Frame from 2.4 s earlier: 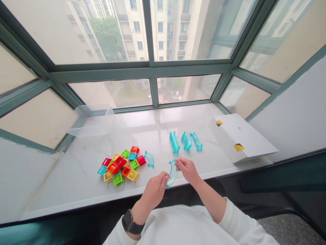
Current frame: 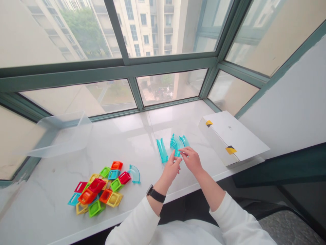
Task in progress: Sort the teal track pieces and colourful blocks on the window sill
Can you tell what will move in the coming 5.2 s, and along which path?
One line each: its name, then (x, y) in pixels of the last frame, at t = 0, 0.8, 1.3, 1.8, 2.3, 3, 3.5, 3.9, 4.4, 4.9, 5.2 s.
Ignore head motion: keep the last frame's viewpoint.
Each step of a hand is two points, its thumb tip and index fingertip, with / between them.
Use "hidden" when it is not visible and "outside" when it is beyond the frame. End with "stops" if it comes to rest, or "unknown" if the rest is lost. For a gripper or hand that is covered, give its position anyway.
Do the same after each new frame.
teal curved track piece: (135, 173) (135, 173) (135, 173) (135, 173) (135, 173) (135, 173) (142, 178) (151, 182) (151, 180) (153, 187) (156, 189)
left hand: (181, 157)/(174, 149) (181, 157)/(173, 149) (181, 158)/(173, 149) (181, 157)/(173, 149) (183, 161)/(180, 154) (141, 187)/(139, 181) (147, 191)/(146, 182) (154, 201)/(156, 190) (148, 195)/(148, 186) (151, 200)/(154, 198) (153, 202)/(155, 199)
right hand: (182, 152)/(178, 151) (181, 152)/(177, 150) (181, 152)/(177, 150) (181, 152)/(177, 150) (181, 153)/(177, 150) (176, 176)/(172, 176) (163, 190)/(159, 188) (156, 188)/(156, 185) (152, 191)/(154, 187) (156, 189)/(156, 185) (158, 186)/(159, 185)

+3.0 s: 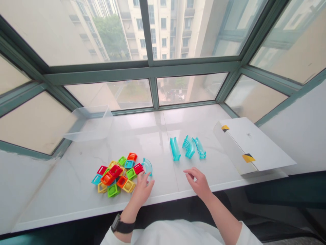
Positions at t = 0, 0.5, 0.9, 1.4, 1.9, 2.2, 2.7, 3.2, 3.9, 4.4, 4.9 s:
teal curved track piece: (148, 166) (154, 171) (162, 177) (164, 174) (167, 180) (169, 183) (171, 183) (172, 186) (174, 187) (173, 183) (172, 171)
left hand: (152, 179)/(151, 174) (158, 184)/(157, 176) (165, 194)/(167, 184) (161, 187)/(160, 179) (164, 191)/(166, 190) (166, 193)/(168, 191) (166, 194)/(168, 192) (167, 196)/(170, 194) (170, 196)/(170, 198) (171, 193)/(175, 190) (171, 181)/(174, 178)
right hand: (188, 174)/(184, 173) (173, 185)/(170, 183) (167, 183)/(166, 180) (165, 183)/(166, 181) (169, 182)/(169, 179) (172, 179)/(172, 180) (172, 179)/(175, 183) (175, 176)/(179, 187) (176, 176)/(178, 184) (177, 180)/(173, 172) (179, 182)/(178, 165)

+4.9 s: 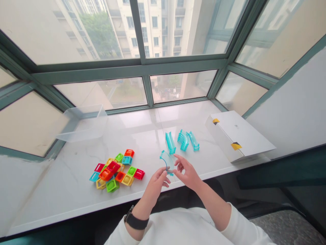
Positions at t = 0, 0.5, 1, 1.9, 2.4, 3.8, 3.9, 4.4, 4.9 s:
teal curved track piece: (168, 161) (174, 152) (185, 137) (185, 140) (185, 140) (187, 143) stops
red block: (114, 167) (114, 167) (114, 167) (114, 167) (114, 167) (114, 167) (114, 167) (122, 166) (131, 166)
orange block: (106, 174) (106, 174) (106, 174) (106, 174) (106, 174) (106, 174) (106, 174) (116, 173) (126, 173)
yellow block: (127, 180) (127, 180) (127, 180) (127, 180) (127, 180) (127, 180) (127, 180) (133, 180) (145, 177)
cluster of colourful blocks: (116, 171) (116, 171) (116, 171) (116, 171) (116, 171) (115, 171) (116, 171) (123, 170) (132, 170)
left hand: (167, 171)/(170, 168) (176, 158)/(177, 157) (187, 148)/(185, 141) (189, 147)/(183, 139) (189, 147)/(182, 139) (104, 167)/(101, 163) (104, 165)/(100, 162) (117, 165)/(115, 162) unknown
right hand: (175, 171)/(173, 156) (183, 163)/(179, 161) (192, 146)/(189, 144) (190, 144)/(187, 142) (190, 144)/(187, 142) (174, 170)/(171, 168) (168, 176)/(163, 173) (152, 184)/(147, 173) (160, 174)/(153, 168)

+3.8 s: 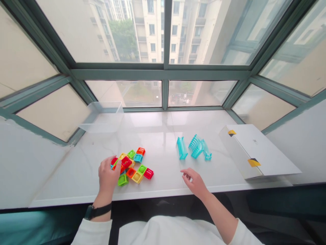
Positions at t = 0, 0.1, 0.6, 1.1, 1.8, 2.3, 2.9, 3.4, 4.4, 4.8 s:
red block: (126, 163) (126, 163) (132, 162) (141, 164) (155, 166) (155, 166) (158, 168) (163, 168) (178, 171) (170, 176)
orange block: (121, 168) (121, 168) (127, 169) (136, 170) (150, 172) (150, 172) (152, 172) (151, 172) (155, 171) (157, 171)
yellow block: (138, 177) (138, 177) (143, 178) (155, 177) (166, 179) stops
cluster of colourful blocks: (129, 166) (129, 166) (135, 166) (147, 167) (156, 171) stops
left hand: (119, 160)/(116, 156) (118, 158)/(114, 155) (128, 161)/(127, 157) unknown
right hand: (185, 175)/(181, 173) (177, 181)/(173, 176) (160, 185)/(157, 174) (168, 177)/(163, 170) (179, 178)/(173, 171) (176, 179)/(173, 170) (166, 176)/(164, 164) (165, 172)/(164, 163) (182, 170)/(177, 167) (173, 180)/(171, 171)

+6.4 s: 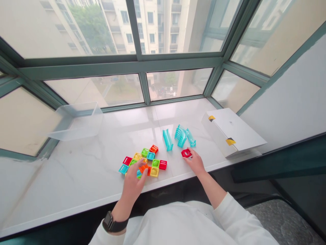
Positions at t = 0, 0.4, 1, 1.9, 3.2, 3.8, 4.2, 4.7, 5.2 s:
orange block: (144, 168) (144, 168) (144, 168) (143, 168) (157, 168) (158, 170) (159, 170) (165, 172) (184, 165)
left hand: (146, 169)/(144, 160) (140, 170)/(138, 163) (144, 173)/(139, 161) (143, 172)/(141, 164) (158, 175)/(154, 164) (160, 177)/(157, 166) (161, 176)/(159, 166) (164, 178)/(164, 167) (157, 174)/(155, 164)
right hand: (184, 157)/(187, 148) (183, 157)/(185, 148) (183, 157)/(187, 147) (157, 180)/(151, 173) (163, 172)/(163, 161) (163, 173)/(161, 163) (163, 174)/(163, 162) (164, 180)/(162, 163) (182, 170)/(183, 160)

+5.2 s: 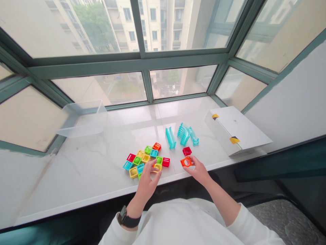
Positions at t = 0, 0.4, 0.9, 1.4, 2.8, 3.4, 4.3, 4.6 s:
cluster of colourful blocks: (144, 161) (144, 161) (144, 161) (144, 161) (145, 160) (142, 161) (135, 164) (135, 164)
left hand: (160, 171)/(158, 161) (153, 169)/(151, 161) (152, 169)/(150, 162) (149, 169)/(148, 162) (158, 173)/(162, 161) (158, 178)/(158, 162) (157, 171)/(157, 161) (151, 172)/(156, 162)
right hand: (184, 167)/(186, 158) (190, 164)/(191, 157) (190, 165)/(192, 156) (185, 159)/(184, 151) (164, 174)/(158, 170) (163, 175)/(161, 176) (162, 166)/(161, 164) (160, 175)/(157, 168)

